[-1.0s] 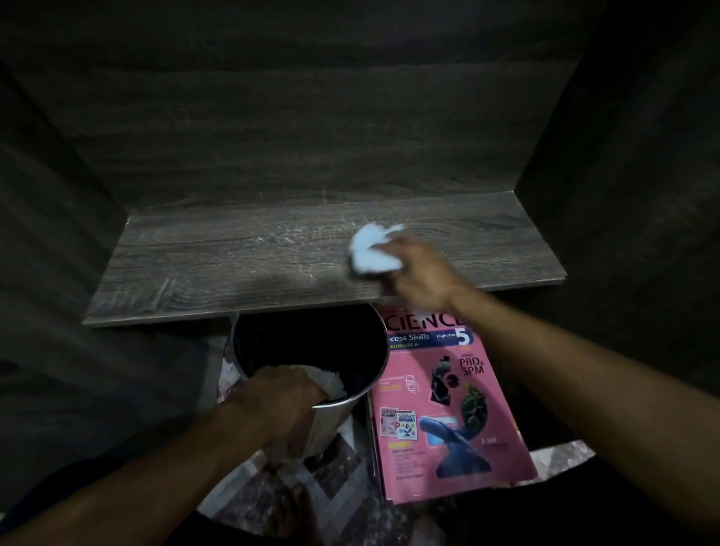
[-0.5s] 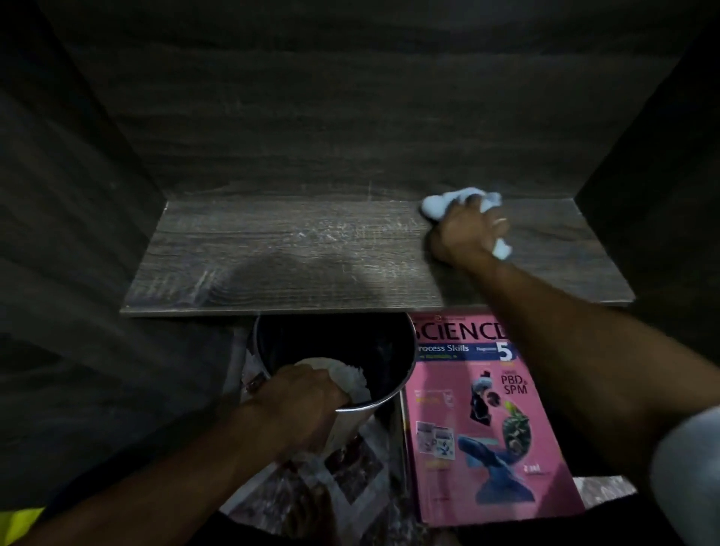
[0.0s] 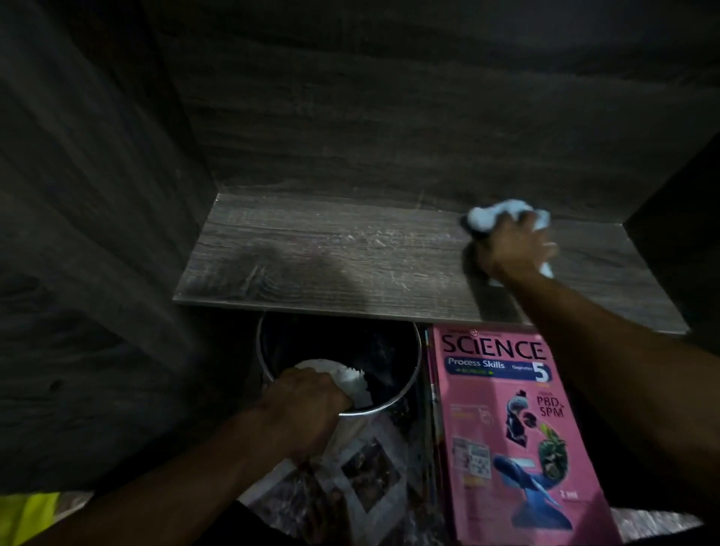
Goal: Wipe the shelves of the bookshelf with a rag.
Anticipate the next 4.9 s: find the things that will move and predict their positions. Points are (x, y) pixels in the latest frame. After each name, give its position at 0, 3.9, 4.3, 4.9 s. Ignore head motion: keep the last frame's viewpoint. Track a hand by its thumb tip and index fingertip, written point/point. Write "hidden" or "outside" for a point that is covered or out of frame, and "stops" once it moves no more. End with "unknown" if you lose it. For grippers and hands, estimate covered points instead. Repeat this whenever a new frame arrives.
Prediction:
light blue rag: (509, 220) (220, 249) (215, 249) (332, 233)
round metal bin: (340, 362) hidden hidden (275, 367)
right hand: (475, 247)/(498, 220) (220, 248)/(199, 246) (215, 252)/(194, 254) (327, 254)/(318, 245)

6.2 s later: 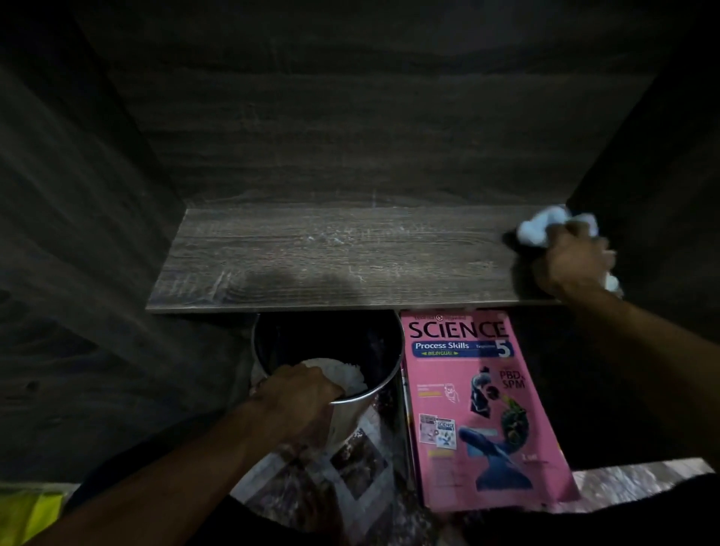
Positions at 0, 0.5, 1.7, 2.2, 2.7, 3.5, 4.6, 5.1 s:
light blue rag: (557, 229) (537, 213) (503, 206) (543, 218) (583, 230) (411, 224) (300, 269) (280, 236)
round metal bin: (327, 357) (335, 354) (342, 344) (341, 343) (340, 342) (335, 342) (305, 354) (275, 357)
left hand: (355, 418)/(352, 394) (352, 413)/(354, 391) (352, 387)/(358, 386) unknown
right hand: (525, 252)/(538, 237) (523, 246)/(528, 226) (482, 227)/(486, 211) unknown

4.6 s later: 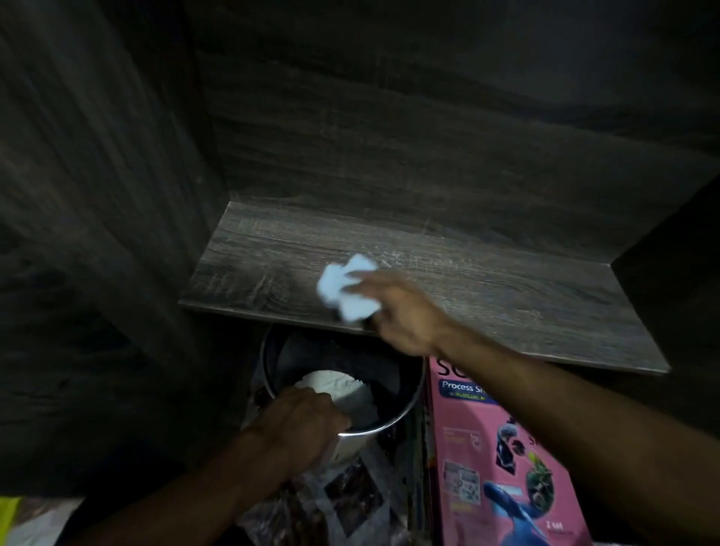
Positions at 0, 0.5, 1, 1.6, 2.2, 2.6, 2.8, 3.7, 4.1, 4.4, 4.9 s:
light blue rag: (348, 287) (328, 249) (285, 296) (405, 329) (445, 347) (445, 355) (443, 353) (540, 367) (589, 389) (642, 389) outside
round metal bin: (342, 379) (308, 378) (314, 391) (346, 387) (341, 390) (343, 393) (342, 391) (420, 500) stops
left hand: (336, 454)/(325, 463) (289, 487)/(292, 469) (312, 446)/(308, 458) (348, 463)/(348, 466) (344, 450)/(341, 465) (347, 459)/(344, 476) (341, 498)/(343, 477) (547, 344)/(498, 271) (587, 370)/(560, 270) (640, 390)/(621, 251) outside
right hand: (373, 316)/(351, 291) (334, 288)/(330, 247) (305, 320)/(279, 298) (398, 313)/(385, 302) (445, 333)/(429, 320) (451, 339)/(427, 331) (451, 337)/(427, 330) (539, 338)/(495, 321) (589, 350)/(548, 329) (631, 338)/(593, 323) outside

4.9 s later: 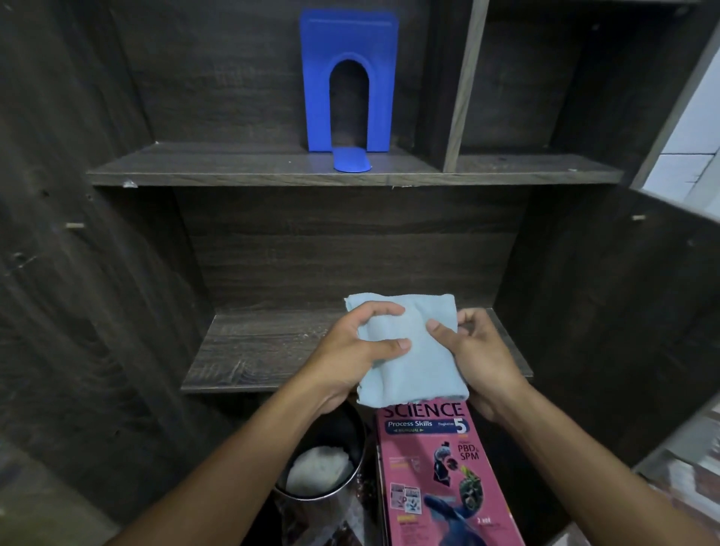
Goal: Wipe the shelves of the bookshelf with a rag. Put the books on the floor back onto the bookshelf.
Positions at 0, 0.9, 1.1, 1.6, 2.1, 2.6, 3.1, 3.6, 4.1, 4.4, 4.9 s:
light blue rag: (409, 349) (532, 199) (572, 159) (549, 145) (520, 148) (526, 151) (519, 149) stops
left hand: (410, 342)/(408, 312) (518, 203)/(509, 162) (543, 162)/(536, 123) (535, 143)/(513, 113) (499, 136)/(480, 117) (499, 142)/(496, 127) (541, 145)/(558, 87) (475, 319)/(496, 268) (444, 428)/(455, 380) (425, 490)/(429, 443) (427, 478)/(417, 446)
right hand: (428, 320)/(446, 322) (555, 192)/(547, 175) (596, 150)/(583, 132) (572, 140)/(562, 122) (538, 141)/(537, 131) (542, 140)/(538, 139) (570, 148)/(565, 124) (517, 311)/(515, 269) (482, 435)/(477, 399) (472, 473)/(472, 444) (456, 482)/(469, 461)

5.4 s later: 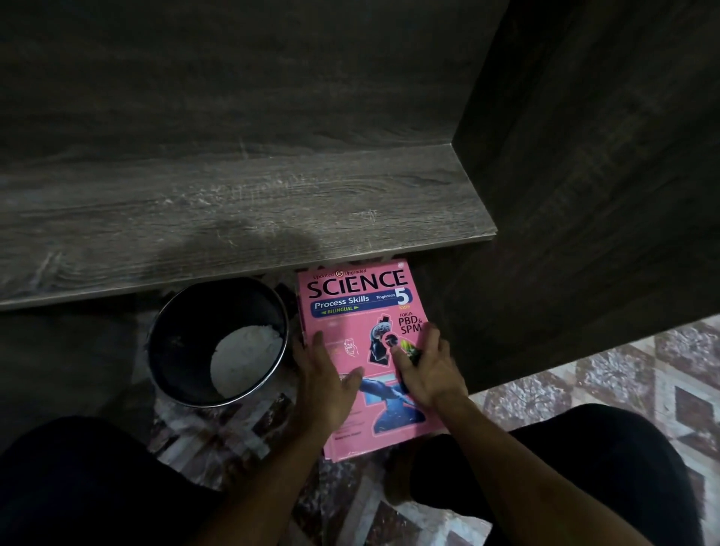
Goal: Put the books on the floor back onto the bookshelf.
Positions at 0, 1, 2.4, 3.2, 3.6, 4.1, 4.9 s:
pink Science book: (371, 356) (375, 364) (388, 505) (332, 419) (293, 256) (283, 236) (290, 238)
stack of workbooks: hidden (388, 451) (396, 540) (371, 457) (330, 359) (320, 342) (320, 351)
left hand: (361, 367)/(320, 329) (350, 359)/(339, 354) (343, 394)/(335, 393) (294, 311)/(292, 320) (272, 237)/(264, 250) (263, 231)/(260, 244) (234, 253)/(233, 256)
right hand: (392, 347)/(424, 324) (397, 347)/(420, 344) (435, 402)/(445, 379) (413, 303)/(423, 277) (366, 237)/(374, 223) (345, 228)/(354, 213) (348, 242)/(357, 220)

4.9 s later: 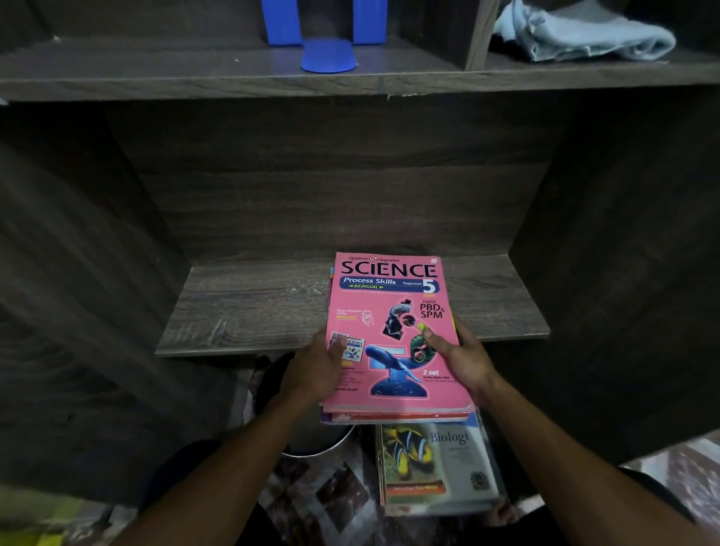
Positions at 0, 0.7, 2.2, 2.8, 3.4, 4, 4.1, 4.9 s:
pink Science book: (394, 330) (389, 331) (157, 222) (131, 239) (117, 244) stops
pink exercise book with school photo: hidden hidden (393, 339) (394, 337) (392, 336) (393, 336) (394, 336) (380, 353)
stack of workbooks: (396, 417) (405, 418) (393, 420) (396, 420) (397, 420) (393, 421) (396, 421) (445, 337)
left hand: (341, 332)/(336, 333) (351, 341)/(327, 338) (191, 292)/(182, 279) (173, 328)/(165, 341) (182, 328)/(178, 339) (358, 360)/(335, 375) (363, 368)/(333, 377) (318, 392)/(332, 378)
right hand: (423, 332)/(430, 314) (451, 330)/(448, 309) (434, 356)/(444, 319) (433, 356)/(447, 319) (431, 357)/(445, 319) (432, 359)/(445, 318) (432, 361)/(442, 320) (457, 340)/(436, 342)

